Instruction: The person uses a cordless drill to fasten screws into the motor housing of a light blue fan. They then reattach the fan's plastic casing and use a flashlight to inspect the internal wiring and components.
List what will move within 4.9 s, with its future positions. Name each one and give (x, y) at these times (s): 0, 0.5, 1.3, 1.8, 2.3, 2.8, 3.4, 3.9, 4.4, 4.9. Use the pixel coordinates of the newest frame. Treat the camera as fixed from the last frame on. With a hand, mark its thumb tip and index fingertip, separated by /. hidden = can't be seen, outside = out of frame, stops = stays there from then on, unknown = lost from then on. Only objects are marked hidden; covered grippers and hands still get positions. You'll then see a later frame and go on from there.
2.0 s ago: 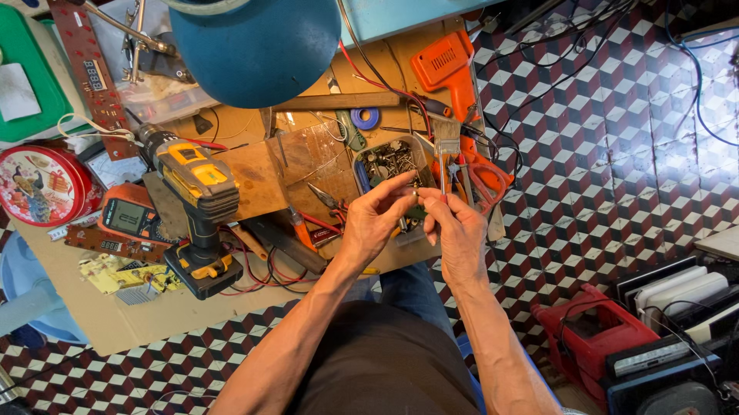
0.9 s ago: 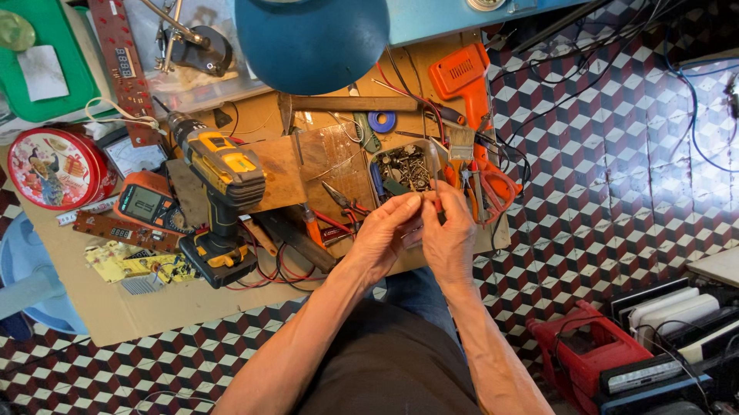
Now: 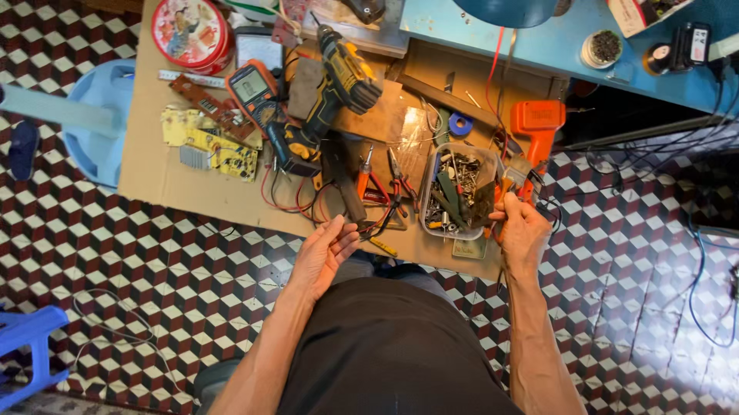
yellow and black cordless drill: (339, 85) (339, 85) (366, 3) outside (41, 64) (11, 90) (20, 143) outside outside outside
light blue pedestal fan with exposed motor: (75, 115) (75, 115) (75, 115) (75, 115) (75, 115) (75, 115) (75, 115) (75, 115) outside outside
left hand: (334, 220)/(342, 223) (287, 232)/(299, 231) (69, 197)/(96, 193) (4, 147)/(34, 140) outside outside outside outside outside outside
right hand: (509, 198)/(497, 205) (341, 196)/(343, 185) (324, 30)/(340, 23) (248, 40)/outside outside outside outside outside outside outside

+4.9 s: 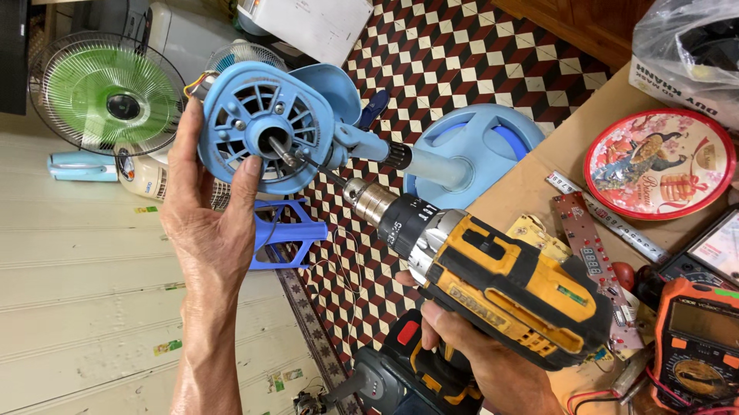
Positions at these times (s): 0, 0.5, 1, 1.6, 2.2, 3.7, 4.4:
yellow and black cordless drill: (497, 279) (500, 270) (493, 266) (467, 273) (502, 233) (490, 237) (441, 282)
light blue pedestal fan with exposed motor: (268, 129) (262, 129) (257, 130) (259, 133) (260, 130) (261, 129) (216, 134)
left hand: (255, 164)/(193, 109) (254, 165)/(190, 108) (252, 167)/(181, 108) (254, 163)/(193, 111) (255, 165)/(197, 108) (256, 166)/(198, 106) (222, 170)/(150, 104)
right hand: (433, 302)/(415, 281) (433, 291)/(416, 263) (431, 290)/(424, 274) (440, 302)/(437, 248) (477, 277)/(441, 237) (486, 281)/(485, 204) (481, 252)/(406, 185)

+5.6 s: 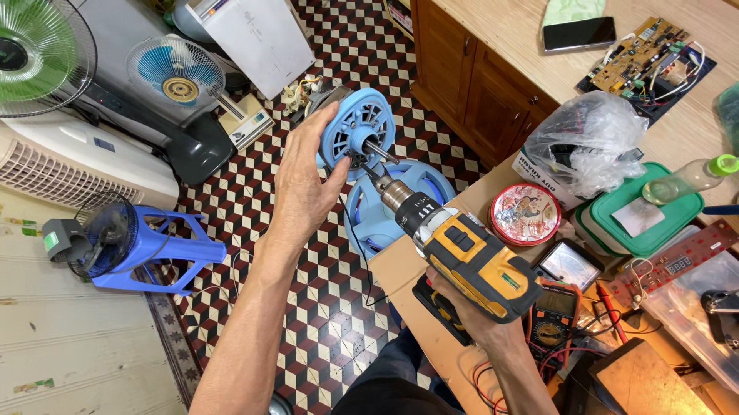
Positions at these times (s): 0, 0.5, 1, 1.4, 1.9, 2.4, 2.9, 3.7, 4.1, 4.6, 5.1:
yellow and black cordless drill: (468, 256) (462, 259) (466, 256) (484, 249) (485, 247) (499, 232) (495, 228) (465, 245) (483, 241) (475, 247) (475, 251)
left hand: (349, 164)/(335, 106) (352, 166)/(338, 107) (356, 161)/(346, 100) (358, 140)/(345, 98) (356, 137)/(348, 99) (357, 140)/(347, 104) (355, 143)/(350, 104) (351, 143)/(350, 106) (348, 137)/(336, 105) (348, 135)/(335, 106) (352, 132)/(339, 103)
right hand: (433, 277)/(438, 264) (452, 280)/(456, 229) (452, 283)/(463, 225) (448, 268)/(455, 248) (443, 266)/(447, 250) (449, 254)/(451, 234) (445, 245)/(449, 244) (455, 264)/(461, 200) (455, 261)/(461, 245) (435, 264)/(438, 253) (433, 266)/(437, 255)

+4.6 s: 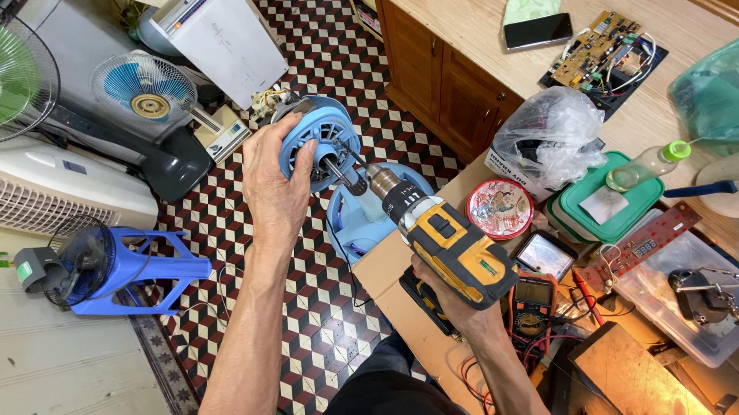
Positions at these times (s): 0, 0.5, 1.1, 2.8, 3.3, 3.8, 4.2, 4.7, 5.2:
yellow and black cordless drill: (453, 244) (452, 249) (441, 247) outside (488, 410) (263, 193) stops
light blue pedestal fan with exposed motor: (320, 145) (325, 143) (312, 152) (334, 122) (345, 129) (285, 95) stops
light blue plastic motor casing: hidden hidden hidden (334, 109) (334, 109) (334, 109) (334, 109) (334, 109) (351, 122)
left hand: (316, 146)/(301, 120) (320, 144)/(304, 116) (307, 152)/(295, 124) (321, 122)/(304, 85) (315, 127)/(299, 84) (265, 165)/(272, 159) (266, 129)/(293, 143) (295, 84)/(331, 124) (313, 80)/(333, 121)
right hand: (415, 265)/(417, 253) (413, 267)/(417, 256) (410, 266)/(414, 254) outside unknown

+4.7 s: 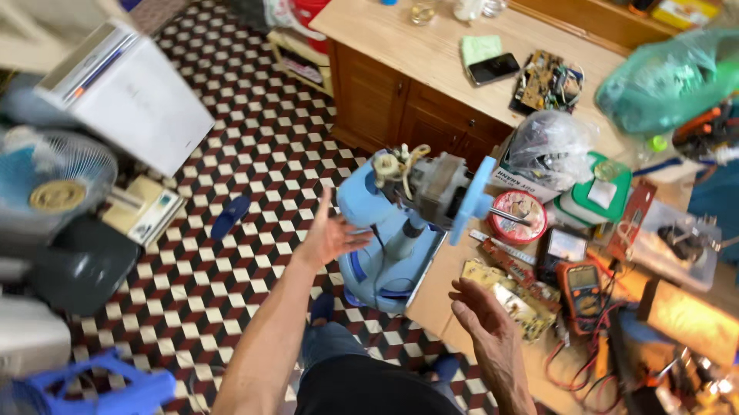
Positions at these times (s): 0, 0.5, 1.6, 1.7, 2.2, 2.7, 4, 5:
light blue plastic motor casing: (367, 194) (376, 200) (302, 174) (307, 181) (302, 203) (307, 220) (309, 204) (291, 259)
left hand: (322, 188)/(362, 211) (333, 177)/(364, 207) (245, 177)/(277, 174) (250, 180)/(284, 178) (256, 228)/(281, 165) (258, 237)/(286, 175) (280, 230)/(273, 161) (274, 160)/(290, 164)
right hand: (456, 305)/(459, 282) (387, 293)/(396, 284) (318, 218)/(328, 209) (316, 215)/(328, 204) (292, 244)/(333, 219) (283, 255)/(332, 226) (302, 230)/(340, 231) (250, 237)/(306, 259)

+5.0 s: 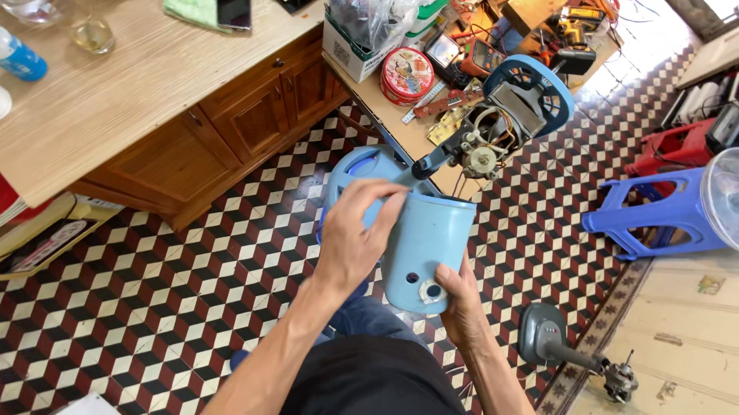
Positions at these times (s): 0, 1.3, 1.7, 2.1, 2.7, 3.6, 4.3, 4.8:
light blue plastic motor casing: (427, 251) (431, 282) (454, 271) (444, 275) (429, 262) (430, 248) (439, 215) (463, 188)
left hand: (398, 204)/(397, 192) (454, 220)/(457, 228) (450, 200)/(460, 208) (451, 201)/(461, 206) (445, 189)/(448, 201) (426, 207)/(431, 192) (422, 201)/(414, 158) (450, 174)/(439, 138)
right hand: (442, 270)/(441, 234) (459, 307)/(452, 280) (484, 294)/(471, 275) (462, 296)/(470, 275) (453, 282)/(462, 260) (451, 266)/(462, 251) (466, 231)/(462, 222) (489, 239)/(487, 216)

